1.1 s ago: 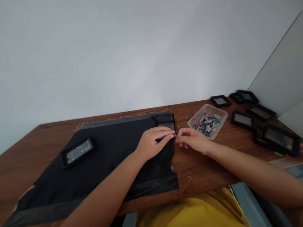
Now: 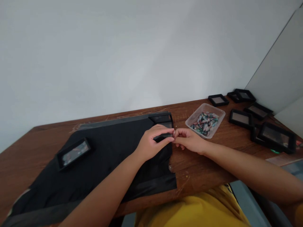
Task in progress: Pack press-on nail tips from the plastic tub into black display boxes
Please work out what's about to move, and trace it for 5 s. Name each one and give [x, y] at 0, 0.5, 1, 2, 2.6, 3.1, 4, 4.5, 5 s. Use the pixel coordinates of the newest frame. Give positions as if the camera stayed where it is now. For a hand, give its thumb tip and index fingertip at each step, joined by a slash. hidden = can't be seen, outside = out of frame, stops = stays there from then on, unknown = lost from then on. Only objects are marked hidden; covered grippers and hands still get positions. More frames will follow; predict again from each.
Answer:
reddish-brown press-on nail tip: [174, 134] [174, 138] [173, 138] [173, 138] [171, 138] [169, 138] [164, 126] stops
left hand: [173, 138]/[175, 131] [175, 146]/[177, 132] [174, 141]/[177, 134] [175, 143]/[176, 134] [174, 143]/[175, 134] [174, 142]/[173, 133] [167, 129]/[166, 123] stops
right hand: [170, 140]/[174, 140] [170, 145]/[174, 144] [169, 144]/[175, 144] [168, 140]/[173, 144] [169, 142]/[173, 142] [170, 143]/[171, 144] [168, 151]/[172, 153] [176, 164]/[178, 156] [195, 117]/[197, 118]

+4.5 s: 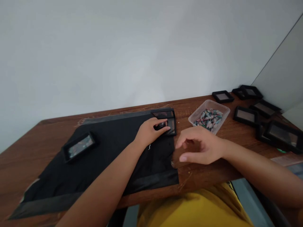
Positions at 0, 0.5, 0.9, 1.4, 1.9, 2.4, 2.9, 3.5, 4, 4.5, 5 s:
left hand: [169, 126]/[168, 120] [169, 126]/[168, 120] [168, 127]/[168, 122] [169, 126]/[169, 123] [170, 126]/[170, 122] [166, 126]/[166, 122] [165, 128]/[163, 130] [166, 127]/[166, 125] [169, 132]/[169, 131] [170, 131]/[170, 127] [167, 128]/[169, 122]
right hand: [179, 160]/[181, 152] [199, 113]/[200, 114] [195, 118]/[196, 119] [193, 121]/[195, 121] [192, 122]/[194, 123] [197, 118]/[198, 119] [196, 120]/[197, 120] [195, 121]/[196, 121] [195, 121]/[196, 120] [199, 121]/[200, 118] [201, 124]/[203, 124]

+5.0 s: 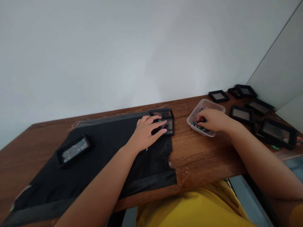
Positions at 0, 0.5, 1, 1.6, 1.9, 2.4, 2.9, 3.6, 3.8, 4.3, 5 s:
pale pink press-on nail tip: hidden hidden [189, 116] [175, 133] [175, 134] [175, 135] [175, 135] [174, 136] [173, 136] [171, 145] [175, 137]
left hand: [165, 129]/[166, 123] [164, 128]/[166, 125] [167, 129]/[169, 118] [178, 141]/[177, 127] [176, 140]/[177, 129] [177, 141]/[175, 131] [177, 141]/[175, 131] [174, 136]/[178, 134] [171, 133]/[172, 135] [168, 141]/[164, 135] [181, 140]/[173, 132]
right hand: [198, 123]/[200, 124] [198, 118]/[201, 120] [186, 119]/[190, 122] [171, 139]/[177, 141] [171, 138]/[177, 141] [171, 140]/[177, 141] [174, 140]/[175, 141] [170, 138]/[175, 139] [169, 138]/[177, 140] [167, 147]/[173, 148] [172, 131]/[176, 138]

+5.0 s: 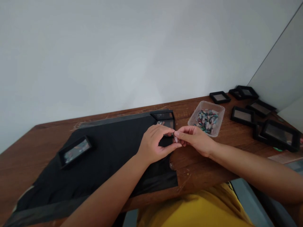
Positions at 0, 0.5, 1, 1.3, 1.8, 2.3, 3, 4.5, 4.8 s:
pale pink press-on nail tip: [176, 139] [172, 134] [165, 121] [167, 124] [167, 124] [164, 124] stops
left hand: [182, 142]/[174, 134] [176, 138]/[171, 129] [166, 124]/[164, 119] [168, 127]/[166, 123] [167, 127]/[165, 122] [161, 124]/[160, 123] [151, 116]/[152, 119] [157, 121]/[156, 125] [158, 122]/[157, 125]
right hand: [173, 133]/[177, 139] [173, 131]/[175, 136] [167, 147]/[171, 149] [168, 149]/[169, 146] [174, 161]/[177, 156] [198, 125]/[199, 122] [199, 126]/[201, 127] [206, 126]/[202, 126] [202, 124]/[199, 123]

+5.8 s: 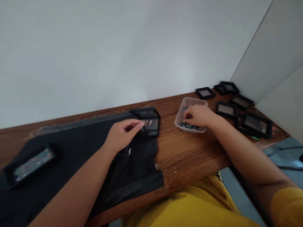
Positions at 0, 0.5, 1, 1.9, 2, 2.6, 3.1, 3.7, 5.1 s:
left hand: [143, 123]/[144, 124] [144, 123]/[144, 124] [144, 123]/[144, 124] [145, 124]/[145, 123] [145, 124]/[145, 123] [145, 124]/[145, 124] [144, 123]/[144, 124] [143, 124]/[144, 124] [155, 140]/[165, 124]
right hand: [185, 121]/[187, 121] [186, 122]/[183, 122] [188, 122]/[182, 124] [187, 123]/[187, 124] [187, 123]/[187, 124] [187, 124]/[188, 124] [188, 124]/[188, 125] [186, 122]/[188, 123] [161, 138]/[164, 140]

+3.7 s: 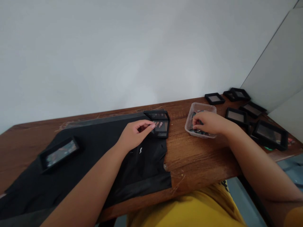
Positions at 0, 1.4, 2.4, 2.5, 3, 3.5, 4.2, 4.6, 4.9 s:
dark green press-on nail tip: hidden [172, 140] hidden hidden [175, 164] [172, 152] [168, 134] [171, 137] [172, 138]
left hand: [155, 125]/[155, 125] [168, 141]/[176, 127] [174, 142]/[177, 140] [174, 141]/[178, 138] [176, 165]/[177, 158] [179, 154]/[178, 157] [170, 133]/[167, 137] [173, 138]/[171, 140] [174, 139]/[172, 140]
right hand: [195, 127]/[196, 127] [173, 140]/[175, 142] [172, 142]/[173, 144] [173, 140]/[173, 142] [173, 138]/[173, 138] [174, 138]/[173, 139] [171, 141]/[172, 137] [171, 140]/[172, 137] [173, 138]/[172, 138]

